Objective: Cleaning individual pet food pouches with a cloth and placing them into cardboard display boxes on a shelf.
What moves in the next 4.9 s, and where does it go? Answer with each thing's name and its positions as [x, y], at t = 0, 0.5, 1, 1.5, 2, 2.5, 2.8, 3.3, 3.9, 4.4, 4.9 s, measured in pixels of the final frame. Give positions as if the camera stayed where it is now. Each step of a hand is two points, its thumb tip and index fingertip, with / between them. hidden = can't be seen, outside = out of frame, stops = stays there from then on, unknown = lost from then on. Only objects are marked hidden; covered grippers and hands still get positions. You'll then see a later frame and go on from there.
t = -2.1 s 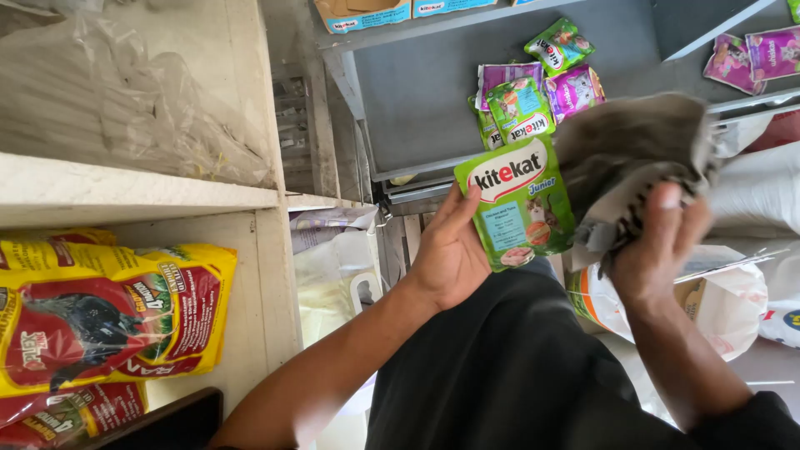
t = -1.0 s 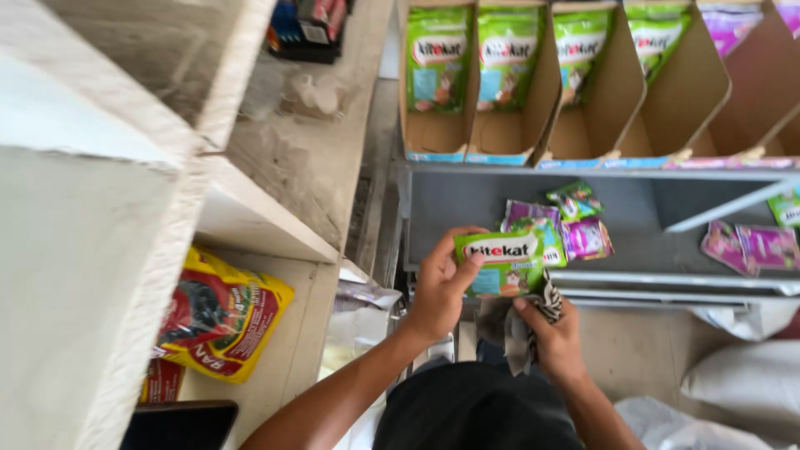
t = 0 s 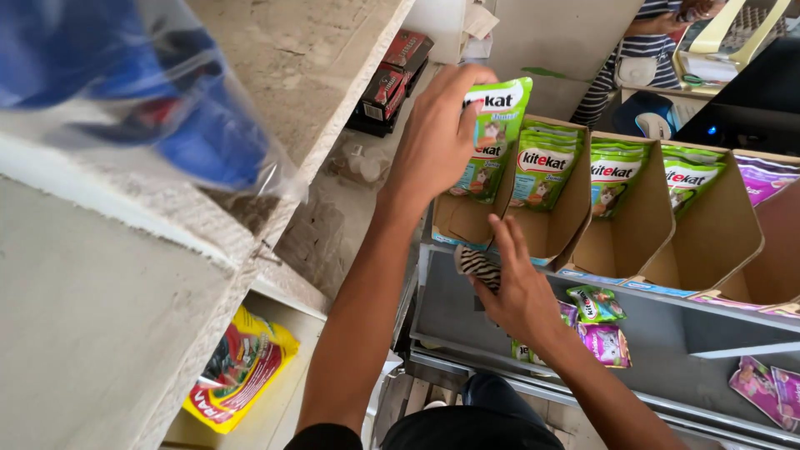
green Kitekat pouch: [490, 122] [498, 127] [497, 134] [481, 165] [480, 168] [478, 162] [491, 185] hidden hidden hidden hidden
green Kitekat pouch: [546, 324] [546, 324] [546, 324] [546, 324] [546, 324] [546, 324] [546, 324] [546, 324] [535, 327] [630, 336] [655, 379]
striped grey cloth: [479, 269] [472, 259] [474, 266] [481, 278] [480, 283] [476, 278] [506, 326] outside outside [639, 443] [650, 418]
left hand: [472, 109]/[491, 86] [485, 107]/[500, 94] [501, 137]/[499, 129] [486, 217]/[478, 209] [494, 207]/[483, 194] [490, 202]/[490, 191] [507, 239]/[518, 226] [537, 314]/[551, 298] [509, 316]/[511, 301] [587, 329]/[587, 320] [607, 377]/[623, 344]
right hand: [475, 282]/[498, 217] [479, 275]/[474, 226] [485, 283]/[479, 233] [484, 291]/[485, 244] [481, 300]/[487, 252] [481, 293]/[481, 243] [504, 344]/[510, 304] outside outside [677, 414]/[643, 411] [645, 393]/[644, 374]

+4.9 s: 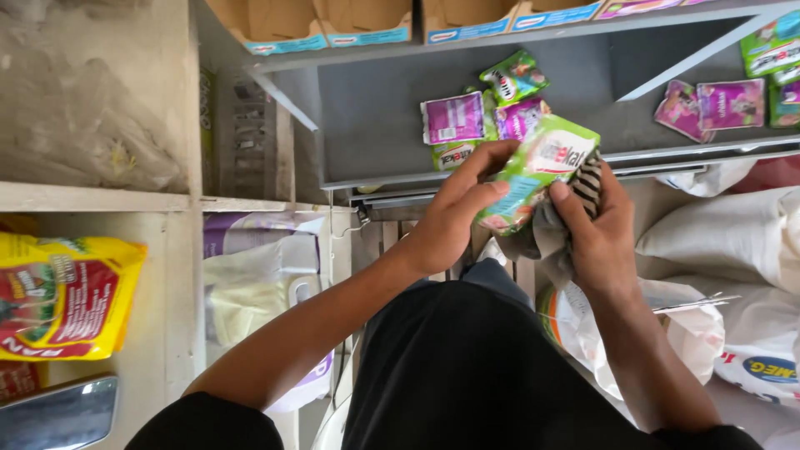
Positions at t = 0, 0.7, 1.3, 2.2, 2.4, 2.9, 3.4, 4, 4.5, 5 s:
green Kitekat pouch: [538, 175] [446, 193] [434, 180] [430, 190] [438, 181] [440, 188] [436, 189] [430, 191] [418, 191] [427, 180]
striped grey cloth: [565, 212] [518, 216] [462, 195] [472, 193] [454, 201] [445, 215] [460, 187] [456, 191] [459, 184] [440, 201]
left hand: [503, 189]/[522, 144] [429, 188]/[481, 185] [386, 177]/[459, 180] [399, 181]/[481, 184] [404, 185]/[460, 180] [395, 182]/[458, 188] [401, 182]/[474, 183] [397, 185]/[470, 180] [393, 178]/[470, 169] [389, 179]/[459, 177]
right hand: [557, 189]/[558, 168] [505, 237]/[548, 185] [438, 239]/[453, 177] [451, 229]/[464, 170] [437, 254]/[434, 193] [421, 273]/[414, 208] [435, 230]/[444, 168] [431, 234]/[443, 173] [441, 224]/[444, 165] [429, 257]/[416, 192]

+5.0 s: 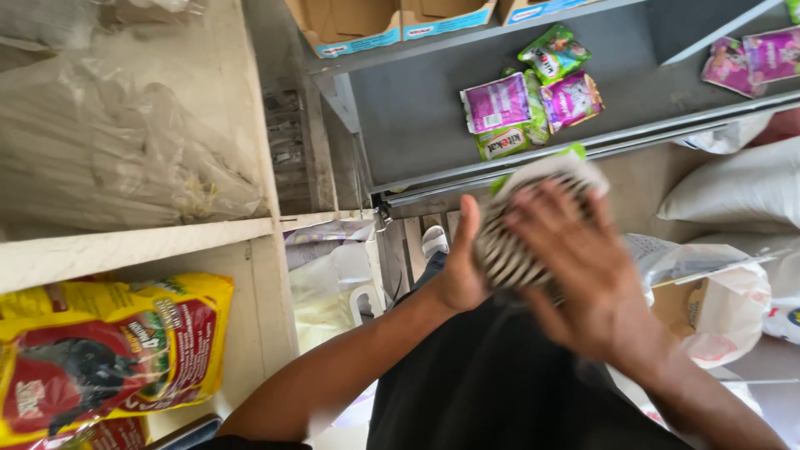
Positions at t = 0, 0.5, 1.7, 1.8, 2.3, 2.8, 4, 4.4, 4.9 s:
green Kitekat pouch: [538, 206] [541, 203] [541, 190] [536, 191] [529, 183] [533, 182] [497, 168] stops
striped grey cloth: [538, 225] [529, 250] [538, 232] [551, 207] [547, 222] [541, 237] [527, 242] [546, 210] [526, 231]
left hand: [463, 200]/[545, 192] [466, 190]/[551, 196] [478, 189]/[549, 182] [476, 184]/[552, 168] [486, 184]/[543, 170] [497, 187]/[539, 168] [452, 162]/[519, 135] [469, 164]/[521, 148] [472, 162]/[531, 133]
right hand: [524, 287]/[513, 217] [509, 316]/[499, 246] [533, 291]/[520, 228] [533, 263]/[540, 196] [549, 279]/[533, 222] [528, 299]/[510, 239] [528, 305]/[503, 247] [536, 269]/[531, 205] [536, 286]/[513, 229]

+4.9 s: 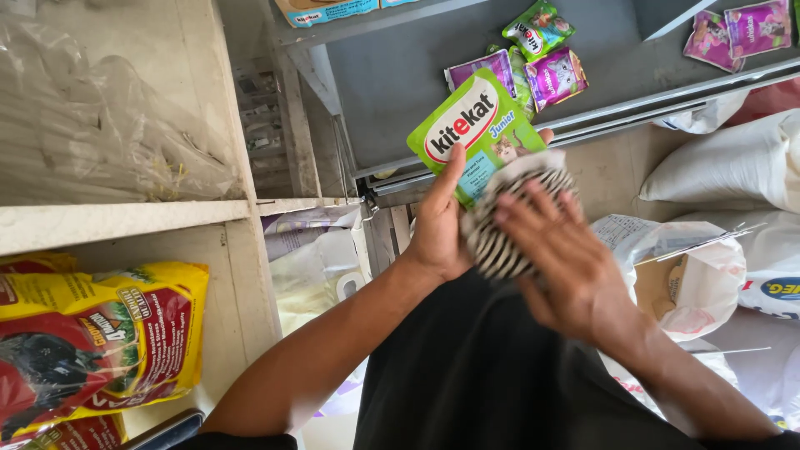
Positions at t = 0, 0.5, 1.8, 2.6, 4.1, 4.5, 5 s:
green Kitekat pouch: [482, 148] [490, 152] [513, 180] [534, 179] [499, 155] [497, 158] [528, 191]
striped grey cloth: [515, 216] [524, 227] [538, 172] [525, 197] [536, 224] [546, 209] [547, 181]
left hand: [457, 146]/[517, 114] [465, 148]/[526, 118] [454, 175]/[536, 161] [455, 185]/[525, 163] [417, 159]/[507, 143] [416, 153]/[510, 141] [467, 170]/[558, 154]
right hand: [526, 272]/[501, 214] [512, 287]/[497, 228] [515, 223]/[525, 155] [504, 259]/[499, 186] [519, 280]/[514, 218] [540, 260]/[534, 198] [537, 218]/[548, 153]

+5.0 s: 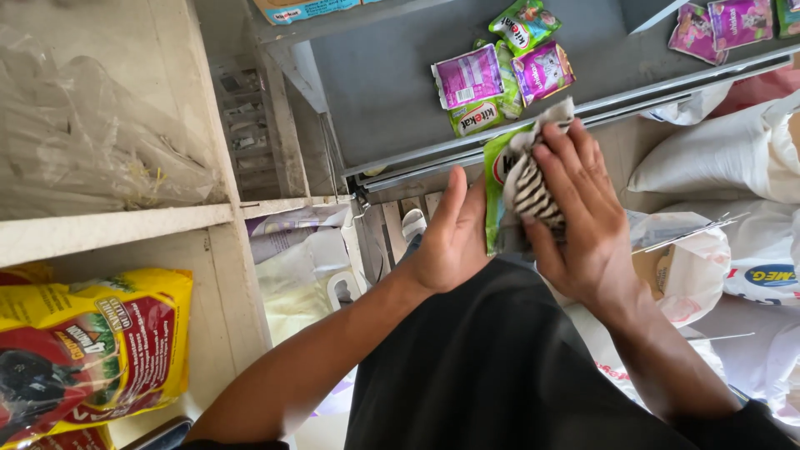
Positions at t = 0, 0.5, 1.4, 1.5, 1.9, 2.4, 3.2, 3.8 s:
green Kitekat pouch: [519, 188] [522, 183] [500, 171] [516, 176] [512, 177] [509, 171] [512, 173] [515, 169]
striped grey cloth: [538, 177] [517, 196] [679, 155] [549, 211] [508, 193] [508, 196] [519, 183] [515, 204]
left hand: [457, 167]/[548, 149] [449, 173]/[523, 157] [420, 154]/[506, 149] [431, 158]/[527, 152] [434, 169]/[506, 161] [428, 164]/[505, 152] [434, 163]/[518, 149] [437, 164]/[522, 159]
right hand: [528, 215]/[538, 149] [501, 252]/[489, 193] [686, 204]/[727, 167] [527, 255]/[533, 192] [491, 248]/[487, 178] [475, 257]/[481, 178] [483, 242]/[496, 163] [489, 261]/[497, 184]

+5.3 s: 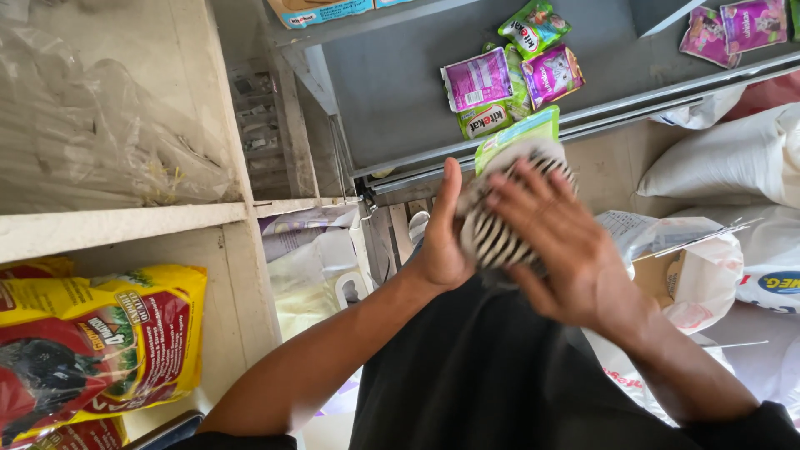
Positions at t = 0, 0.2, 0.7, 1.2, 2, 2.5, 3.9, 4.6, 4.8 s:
green Kitekat pouch: [522, 172] [522, 177] [513, 171] [505, 168] [502, 165] [491, 154] [507, 168] [522, 183] [526, 188]
striped grey cloth: [512, 210] [519, 210] [538, 190] [529, 197] [511, 223] [513, 228] [620, 160] [540, 183] [521, 212]
left hand: [447, 166]/[528, 167] [450, 166]/[530, 165] [466, 165]/[521, 144] [467, 164]/[514, 147] [458, 164]/[503, 150] [446, 158]/[492, 134] [464, 159]/[523, 137] [465, 176]/[547, 166] [446, 172]/[539, 167]
right hand: [508, 263]/[492, 199] [506, 266]/[497, 191] [529, 245]/[518, 179] [526, 250]/[519, 183] [511, 284]/[484, 227] [503, 282]/[488, 222] [630, 190]/[623, 122] [525, 239]/[515, 174] [500, 276]/[491, 207]

